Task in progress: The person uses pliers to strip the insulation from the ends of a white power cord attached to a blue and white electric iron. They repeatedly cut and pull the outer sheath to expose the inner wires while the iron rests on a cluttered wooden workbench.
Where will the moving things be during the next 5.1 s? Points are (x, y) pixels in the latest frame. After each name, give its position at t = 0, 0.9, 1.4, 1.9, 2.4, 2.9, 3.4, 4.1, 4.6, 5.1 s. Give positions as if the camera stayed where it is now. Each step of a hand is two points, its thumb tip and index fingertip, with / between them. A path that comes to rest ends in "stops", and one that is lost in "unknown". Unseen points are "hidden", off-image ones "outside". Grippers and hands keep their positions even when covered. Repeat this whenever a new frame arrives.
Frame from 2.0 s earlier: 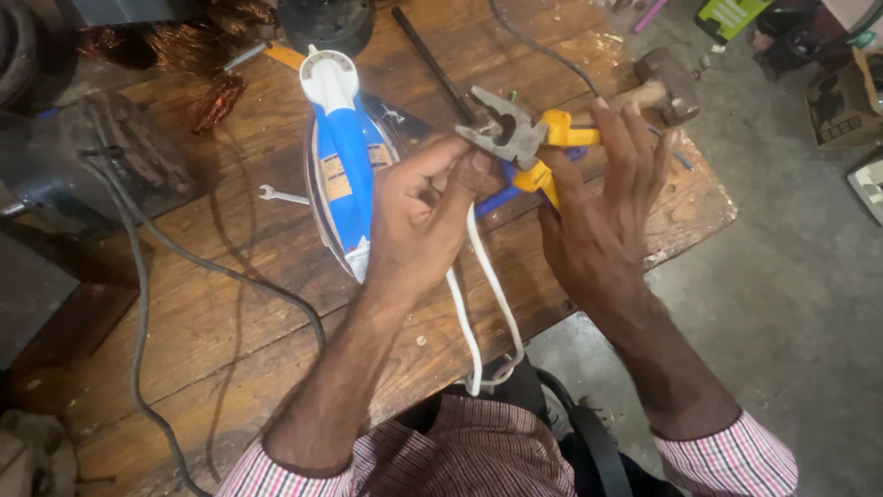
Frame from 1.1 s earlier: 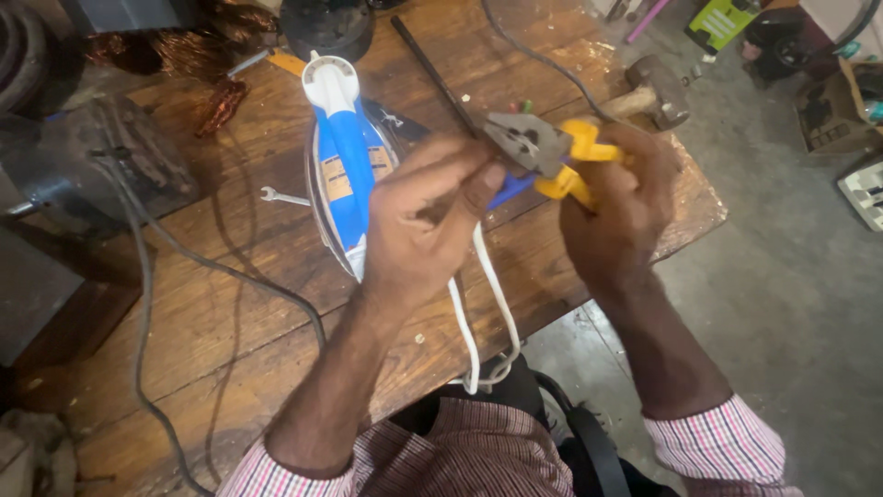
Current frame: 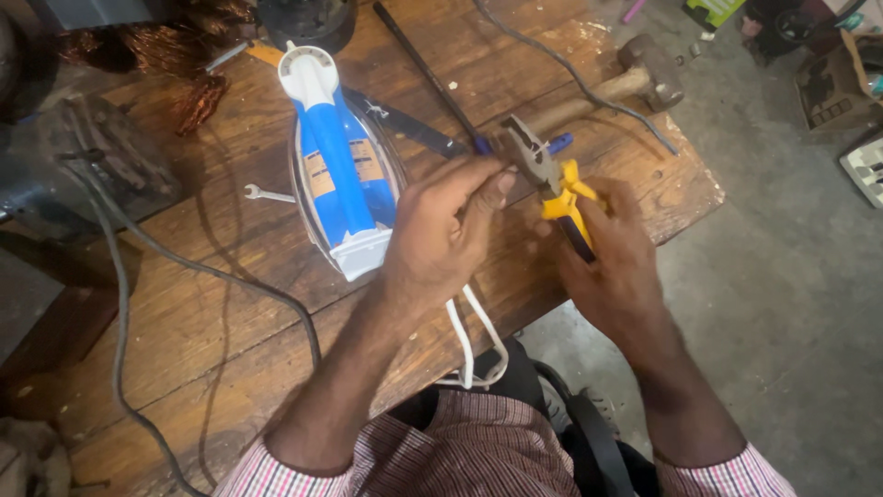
yellow-handled pliers: (561, 197) (550, 220) (540, 212) (775, 218) (649, 190) (591, 129) (595, 134) (580, 143) (607, 181) (593, 174)
white power cord: (483, 318) (483, 327) (482, 330) (484, 316) (482, 294) (492, 293) (508, 287) (533, 279) (539, 337) (550, 314)
left hand: (507, 183)/(513, 168) (536, 236)/(500, 212) (552, 240)/(509, 201) (498, 176)/(487, 163) (479, 162)/(494, 144) (505, 188)/(503, 159) (513, 191)/(510, 147) (480, 170)/(493, 164) (503, 171)/(508, 158) (532, 207)/(515, 165)
right hand: (543, 231)/(554, 201) (533, 255)/(535, 237) (527, 261)/(538, 223) (700, 211)/(720, 195) (592, 239)/(599, 198) (520, 180)/(534, 158) (533, 181)/(543, 167) (523, 188)/(535, 172) (529, 196)/(549, 179) (531, 201)/(547, 181)

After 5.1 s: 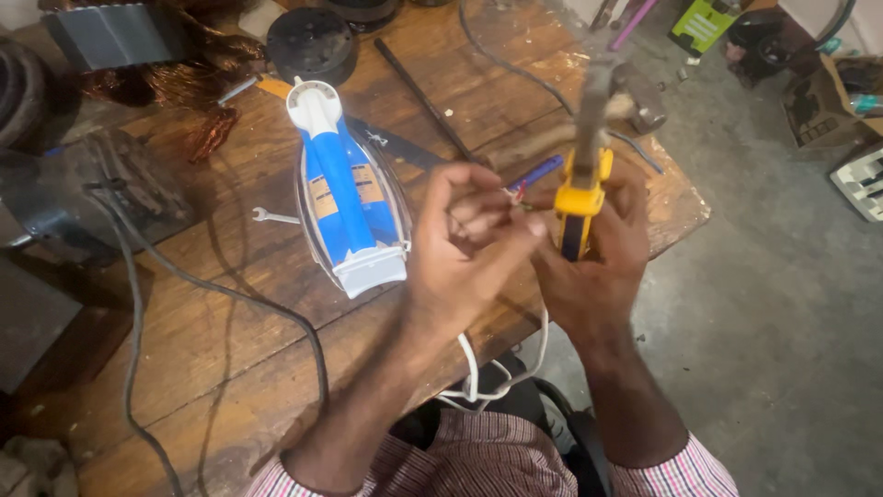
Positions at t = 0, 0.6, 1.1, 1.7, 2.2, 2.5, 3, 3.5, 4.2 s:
yellow-handled pliers: (581, 192) (555, 199) (565, 187) (555, 175) (534, 217) (522, 220) (524, 231) stops
white power cord: (545, 326) (546, 333) (552, 303) (514, 296) (506, 312) (499, 309) (498, 321) (498, 325) (499, 333)
left hand: (524, 224)/(508, 185) (483, 208)/(496, 205) (488, 227)/(507, 241) (501, 233)/(508, 216) (487, 202)/(491, 184) (475, 203)/(480, 185) (488, 206)/(490, 195) (491, 209)/(492, 198) (492, 216)/(491, 201)
right hand: (524, 219)/(538, 200) (514, 229)/(533, 207) (530, 242)/(541, 213) (529, 251)/(528, 213) (527, 272)/(539, 218) (523, 271)/(530, 214) (529, 281)/(531, 251) (530, 279)/(536, 251) (529, 280)/(528, 247)

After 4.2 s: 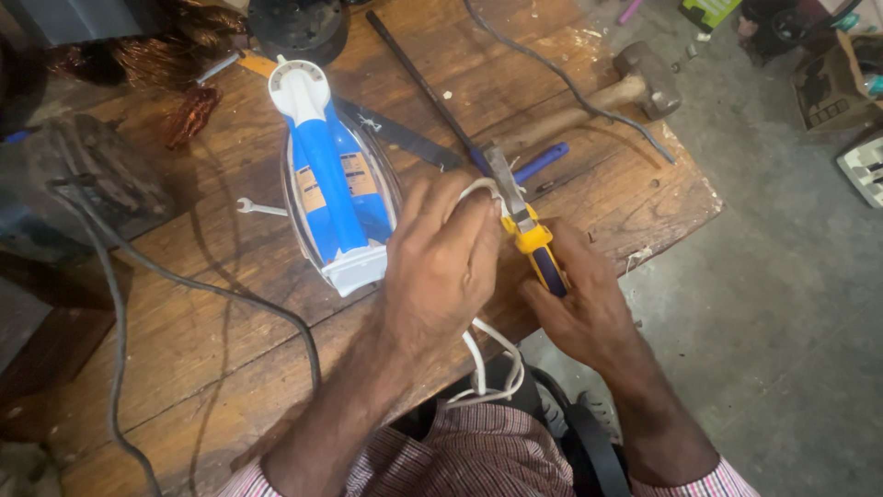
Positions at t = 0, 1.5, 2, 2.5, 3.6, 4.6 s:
yellow-handled pliers: (528, 232) (534, 237) (536, 230) (611, 187) (612, 254) (565, 180)
white power cord: (498, 337) (497, 346) (473, 361) (472, 359) (490, 372) (495, 318)
left hand: (493, 212)/(492, 196) (504, 236)/(495, 218) (531, 270)/(476, 224) (514, 241)/(468, 261) (505, 268)/(508, 261) (492, 233)/(511, 227)
right hand: (530, 277)/(530, 242) (516, 278)/(532, 257) (521, 274)/(519, 249) (569, 223)/(574, 196) (553, 289)/(564, 248) (525, 214)/(528, 197)

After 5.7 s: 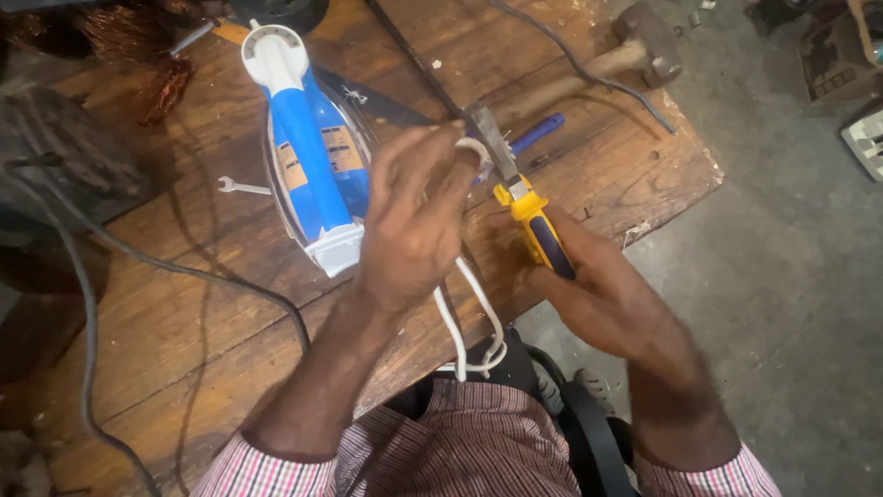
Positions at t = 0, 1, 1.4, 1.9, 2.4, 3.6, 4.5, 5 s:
yellow-handled pliers: (524, 202) (533, 213) (611, 153) (538, 224) (545, 238) (588, 219) (540, 271) (651, 246)
white power cord: (483, 301) (483, 308) (476, 296) (485, 317) (481, 314) (466, 291) (471, 302) (494, 263)
left hand: (462, 175)/(476, 162) (483, 192)/(483, 172) (460, 189)/(473, 174) (483, 210)/(486, 189) (485, 218)/(481, 220) (462, 208)/(481, 193) (509, 248)/(501, 218) (514, 157)/(512, 147)
right hand: (532, 276)/(497, 223) (511, 252)/(515, 241) (585, 203)/(616, 182) (523, 275)/(532, 233) (538, 286)/(549, 239) (566, 267)/(550, 238) (548, 335)/(513, 316) (654, 307)/(609, 268)

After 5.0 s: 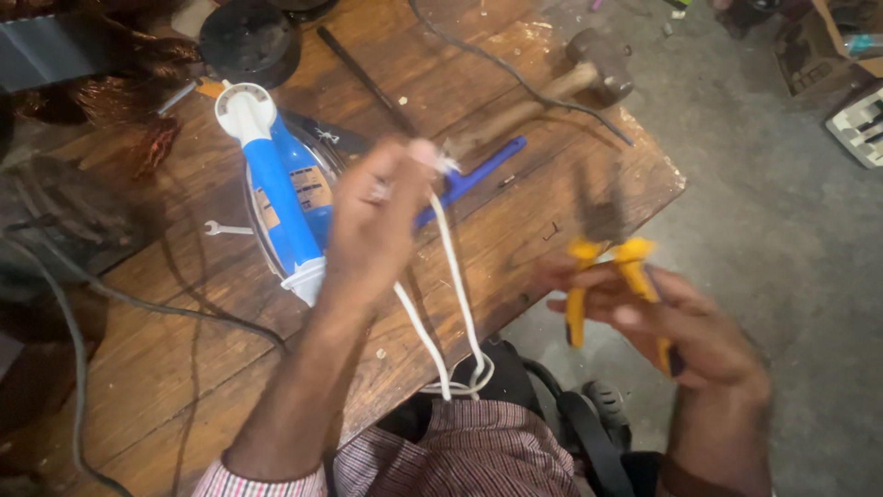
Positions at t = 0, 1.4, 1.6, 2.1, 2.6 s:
yellow-handled pliers: (610, 255) (472, 202) (487, 203) (541, 171) (502, 200)
white power cord: (458, 283) (488, 313) (493, 311) (490, 298) (493, 305)
left hand: (466, 184)/(466, 174) (447, 241)/(453, 234) (445, 241)/(454, 236) (445, 225)/(457, 225) (456, 229)/(465, 226)
right hand: (619, 314)/(573, 279) (451, 251)/(462, 212) (465, 257)/(464, 229) (501, 221)/(511, 205) (468, 241)/(495, 200)

